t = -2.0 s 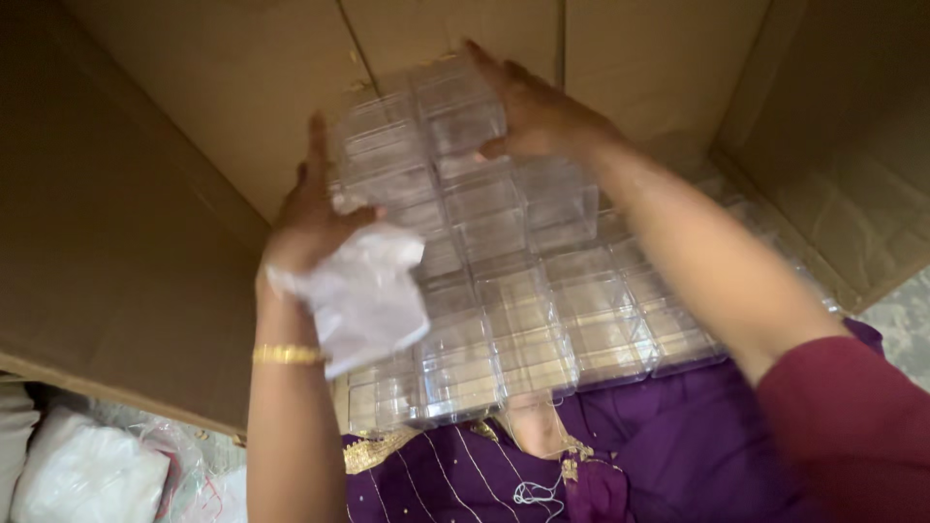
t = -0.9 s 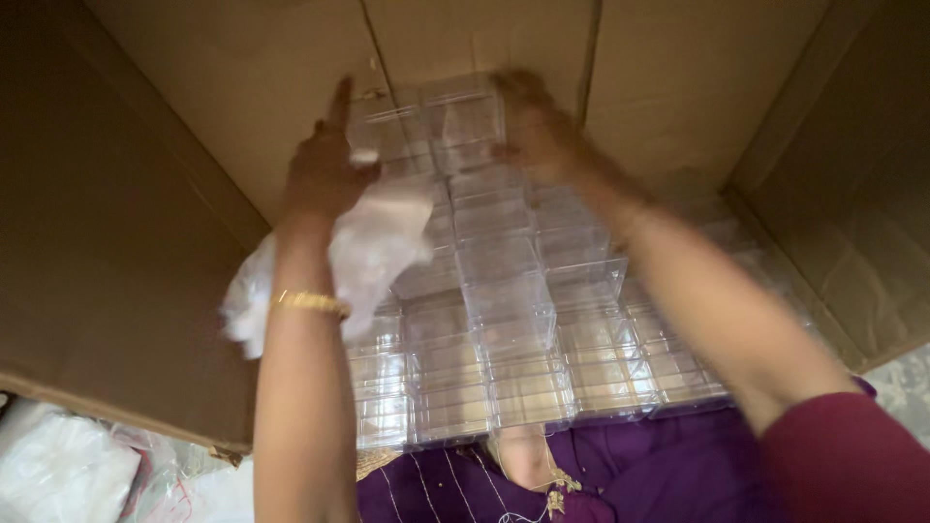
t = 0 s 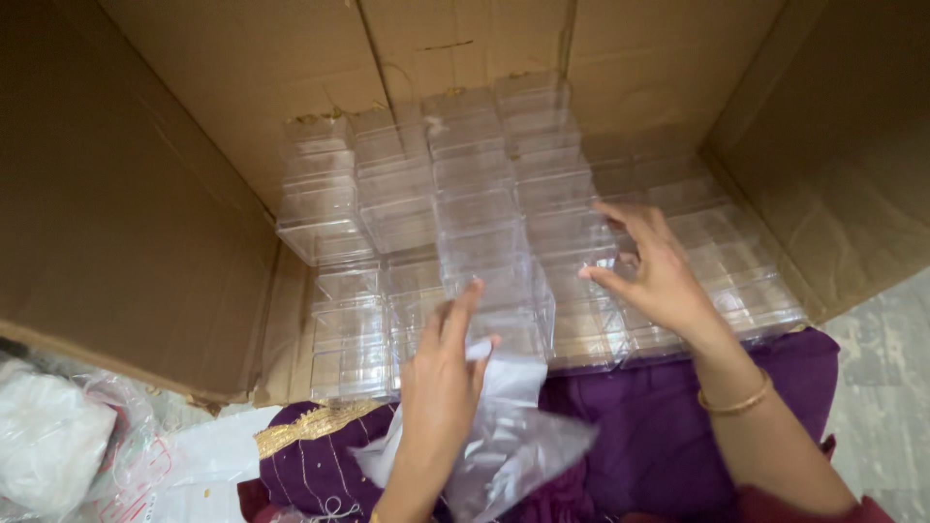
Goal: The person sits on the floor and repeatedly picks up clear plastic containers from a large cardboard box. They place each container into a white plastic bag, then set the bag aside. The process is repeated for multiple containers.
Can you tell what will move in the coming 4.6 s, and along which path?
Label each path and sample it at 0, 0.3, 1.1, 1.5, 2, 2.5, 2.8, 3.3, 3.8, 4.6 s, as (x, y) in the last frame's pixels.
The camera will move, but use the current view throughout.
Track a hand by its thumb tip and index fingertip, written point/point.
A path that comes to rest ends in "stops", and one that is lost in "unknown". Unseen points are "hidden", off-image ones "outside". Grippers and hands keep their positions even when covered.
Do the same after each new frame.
bunch of white plastic bags: (494, 436) (449, 442) (455, 453) (352, 236) (331, 217) (386, 318) (345, 342) (326, 480) (523, 474) (568, 478)
clear plastic container: (318, 145) (318, 145) (318, 145) (341, 135) (327, 134) (390, 209) (392, 259) (475, 296) stops
left hand: (489, 350)/(476, 280) (425, 358)/(396, 293) (402, 399)/(396, 311) (339, 173)/(311, 99) (326, 166)/(305, 81) (395, 252)/(376, 162) (344, 276)/(343, 224) (292, 421)/(334, 376) (537, 374)/(532, 359) (566, 385)/(556, 391)
right hand: (583, 278)/(597, 208) (601, 253)/(620, 192) (545, 371)/(560, 241) (619, 289)/(630, 210) (620, 277)/(625, 202) (589, 303)/(629, 173) (577, 310)/(613, 178) (626, 322)/(667, 226) (584, 521)/(553, 479) (612, 390)/(594, 370)

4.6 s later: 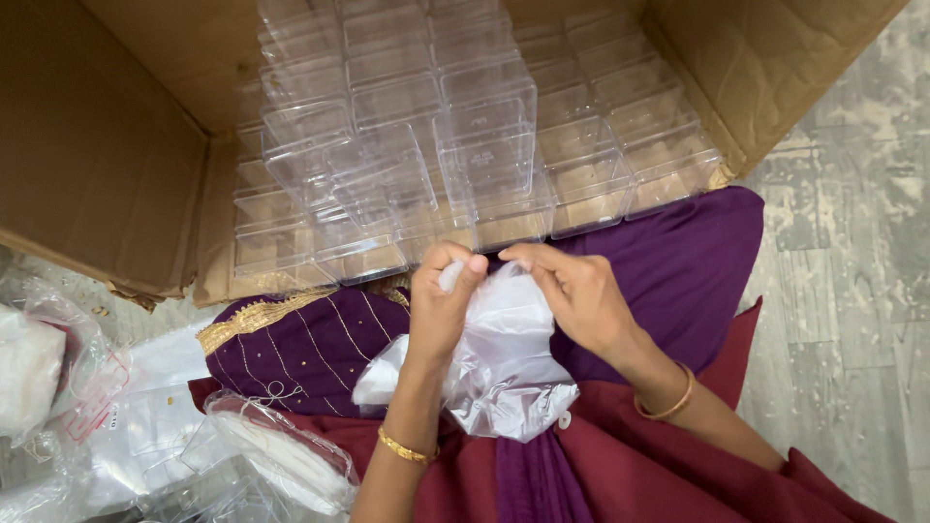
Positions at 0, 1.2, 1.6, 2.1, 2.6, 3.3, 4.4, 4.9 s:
bunch of white plastic bags: (494, 349) (473, 336) (459, 259) (490, 305) (516, 313) (551, 305) (539, 311) (552, 347)
translucent plastic bag: hidden (548, 294) (503, 214) (525, 268) (767, 224) hidden hidden hidden
clear plastic container: hidden hidden (503, 175) (526, 247) (738, 247) hidden hidden hidden
left hand: (491, 265)/(484, 273) (457, 276)/(439, 271) (441, 183)/(436, 138) (464, 222)/(466, 203) (530, 242)/(534, 229) (550, 230)/(566, 224) (553, 256)/(539, 259) (601, 275)/(588, 268)
right hand: (533, 262)/(516, 246) (622, 215)/(606, 222) (563, 138)/(522, 108) (572, 180)/(576, 178) (823, 240)/(786, 204) (588, 274)/(595, 222) (588, 249)/(577, 238) (721, 262)/(717, 276)

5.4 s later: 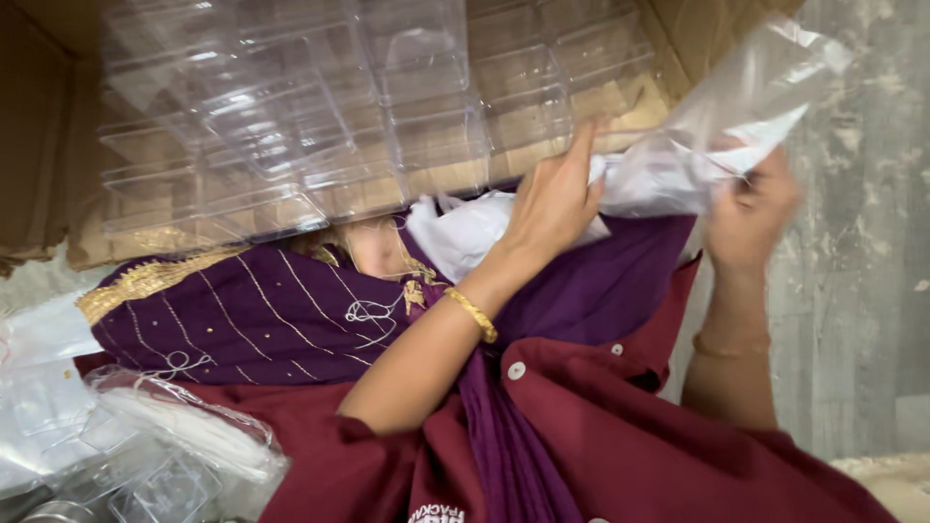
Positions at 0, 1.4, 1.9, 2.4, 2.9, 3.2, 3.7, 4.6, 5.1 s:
bunch of white plastic bags: (472, 232) (548, 266) (515, 287) (455, 266) (490, 272) (492, 282) (481, 282) (488, 304) (525, 289)
translucent plastic bag: hidden hidden (592, 273) (536, 243) (604, 271) (618, 295) (634, 284) (643, 326) (778, 189)
clear plastic container: hidden hidden hidden hidden (608, 254) (628, 274) (645, 261) (654, 264) (777, 189)
left hand: (599, 177)/(607, 133) (586, 220)/(586, 211) (530, 223)/(527, 228) (489, 182)/(495, 139) (575, 190)/(573, 183) (595, 216)/(586, 213) (585, 211)/(579, 206) (600, 198)/(596, 197) (576, 209)/(584, 195)
right hand: (724, 168)/(718, 148) (608, 225)/(600, 216) (676, 232)/(655, 262) (593, 146)/(580, 116) (684, 188)/(679, 187) (681, 232)/(675, 229) (754, 249)/(706, 237) (743, 216)/(719, 207) (836, 215)/(814, 190)

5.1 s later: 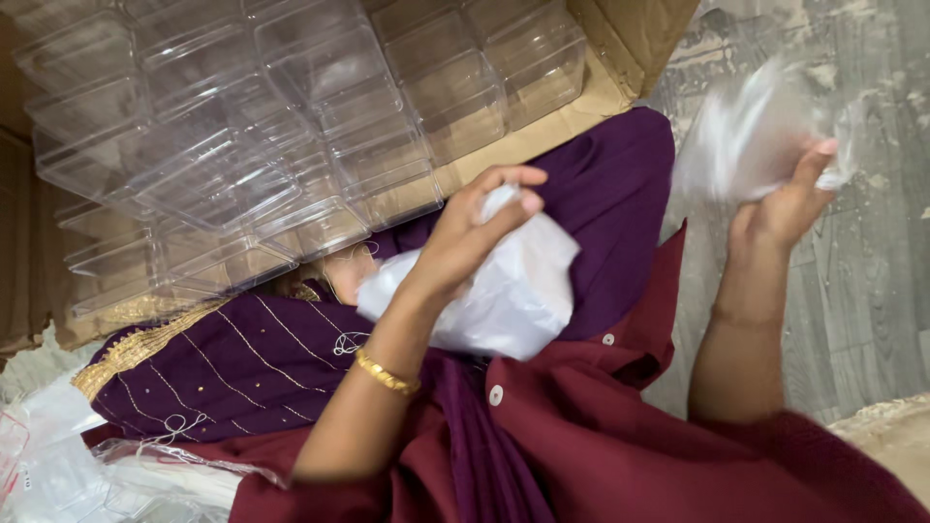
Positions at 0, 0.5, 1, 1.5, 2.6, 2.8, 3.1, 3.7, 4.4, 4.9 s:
bunch of white plastic bags: (501, 291) (482, 291) (465, 291) (402, 328) (397, 300) (374, 270) (459, 294) (445, 271) (427, 281) (405, 308)
translucent plastic bag: (756, 138) (724, 31) (724, 31) (724, 31) (724, 31) (724, 31) (724, 31) hidden hidden hidden
translucent plastic bag: hidden hidden hidden (457, 295) (490, 273) (481, 326) (743, 100) (701, 56) stops
clear plastic container: hidden hidden hidden hidden (485, 251) (493, 343) (748, 104) hidden hidden hidden
left hand: (537, 202)/(544, 185) (485, 207)/(497, 183) (465, 222)/(452, 221) (379, 257)/(378, 259) (422, 214)/(424, 207) (472, 200)/(475, 194) (478, 252)/(472, 207) (437, 259)/(412, 192) (392, 245)/(385, 230) (376, 258)/(390, 249)
right hand: (820, 155)/(795, 132) (527, 227)/(529, 189) (508, 221)/(497, 215) (532, 211)/(524, 233) (492, 193)/(478, 200) (537, 234)/(508, 239) (806, 115)/(789, 112) (458, 248)/(456, 240) (467, 240)/(455, 233) (430, 227)/(422, 217)

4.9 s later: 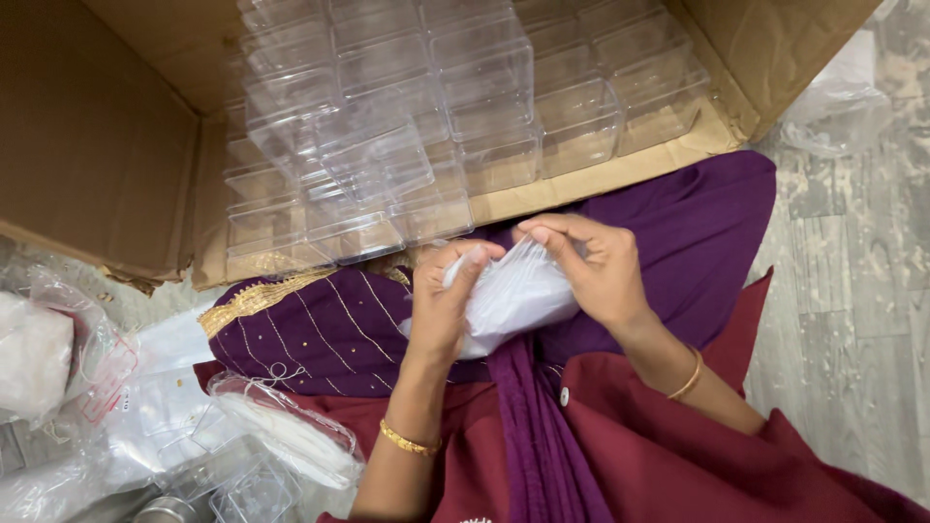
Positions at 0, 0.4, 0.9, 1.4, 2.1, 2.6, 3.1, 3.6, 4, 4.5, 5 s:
bunch of white plastic bags: (501, 302) (473, 325) (342, 241) (434, 278) (502, 279) (478, 302) (450, 320) (422, 299) (414, 290) (512, 289) (493, 292)
translucent plastic bag: hidden (503, 306) (387, 186) (478, 236) (833, 167) (838, 125) (838, 125) hidden hidden hidden hidden
translucent plastic bag: hidden hidden hidden hidden hidden hidden (494, 289) (525, 289) (511, 328) (823, 189) hidden
clear plastic container: hidden hidden (384, 161) (472, 229) (838, 163) hidden hidden hidden hidden hidden hidden
clear plastic container: hidden hidden hidden hidden hidden hidden hidden (506, 259) (521, 323) (823, 186) hidden
left hand: (483, 252)/(494, 247) (427, 259)/(447, 265) (328, 174)/(317, 154) (405, 208)/(413, 197) (471, 233)/(482, 219) (473, 250)/(484, 251) (422, 255)/(416, 259) (445, 238)/(452, 225) (478, 210)/(482, 208) (498, 224)/(505, 213) (492, 238)/(498, 234)
right hand: (539, 230)/(531, 221) (520, 229)/(511, 246) (429, 118)/(405, 91) (493, 175)/(468, 193) (865, 185)/(897, 180) (509, 257)/(498, 247) (528, 212)/(520, 220) (532, 205)/(522, 194) (531, 241)/(499, 256) (883, 177)/(881, 177) (526, 247)/(519, 236)

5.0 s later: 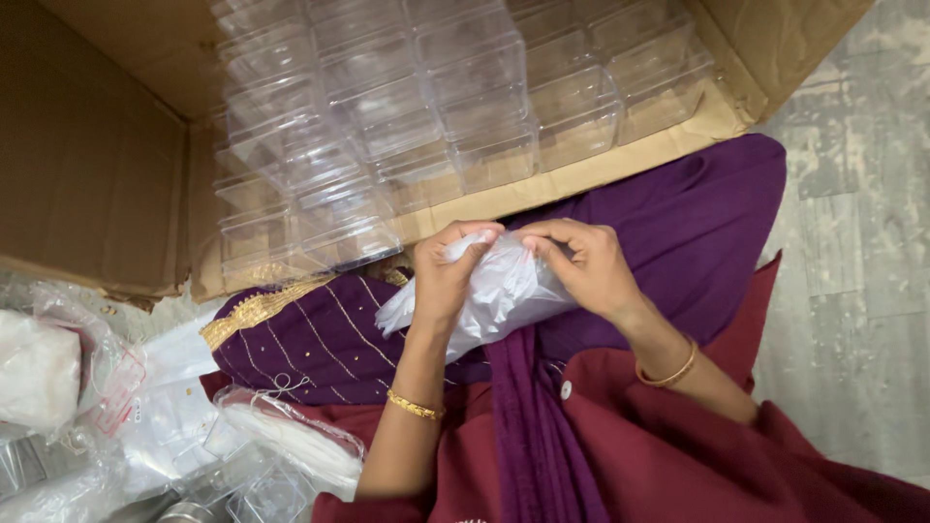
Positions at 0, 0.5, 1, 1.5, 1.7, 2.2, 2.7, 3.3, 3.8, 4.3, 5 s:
bunch of white plastic bags: (494, 291) (432, 320) (437, 289) (401, 269) (519, 289) (545, 276) (530, 290) (497, 309) (354, 320) (462, 285) (508, 269)
translucent plastic bag: hidden (448, 305) (467, 292) (500, 331) (757, 152) (846, 66) (846, 66) (846, 66) hidden hidden hidden
translucent plastic bag: hidden hidden hidden hidden hidden hidden hidden (527, 290) (353, 298) (481, 272) (708, 175)
clear plastic container: hidden hidden (459, 250) (506, 353) (752, 157) hidden hidden hidden hidden hidden hidden
clear plastic container: hidden hidden hidden hidden hidden hidden hidden hidden (311, 271) (477, 258) (708, 172)
left hand: (491, 236)/(497, 231) (365, 275)/(367, 284) (399, 240)/(406, 223) (473, 207)/(481, 203) (477, 212)/(483, 202) (524, 222)/(508, 206) (530, 238)/(515, 226) (480, 243)/(491, 242) (270, 287)/(243, 280) (412, 231)/(421, 217) (476, 200)/(484, 188)
right hand: (527, 244)/(519, 232) (483, 222)/(480, 235) (488, 197)/(471, 187) (518, 262)/(499, 267) (841, 187)/(806, 142) (718, 142)/(730, 123) (562, 232)/(565, 219) (515, 222)/(510, 232) (339, 230)/(316, 219) (506, 197)/(493, 190) (782, 176)/(761, 162)

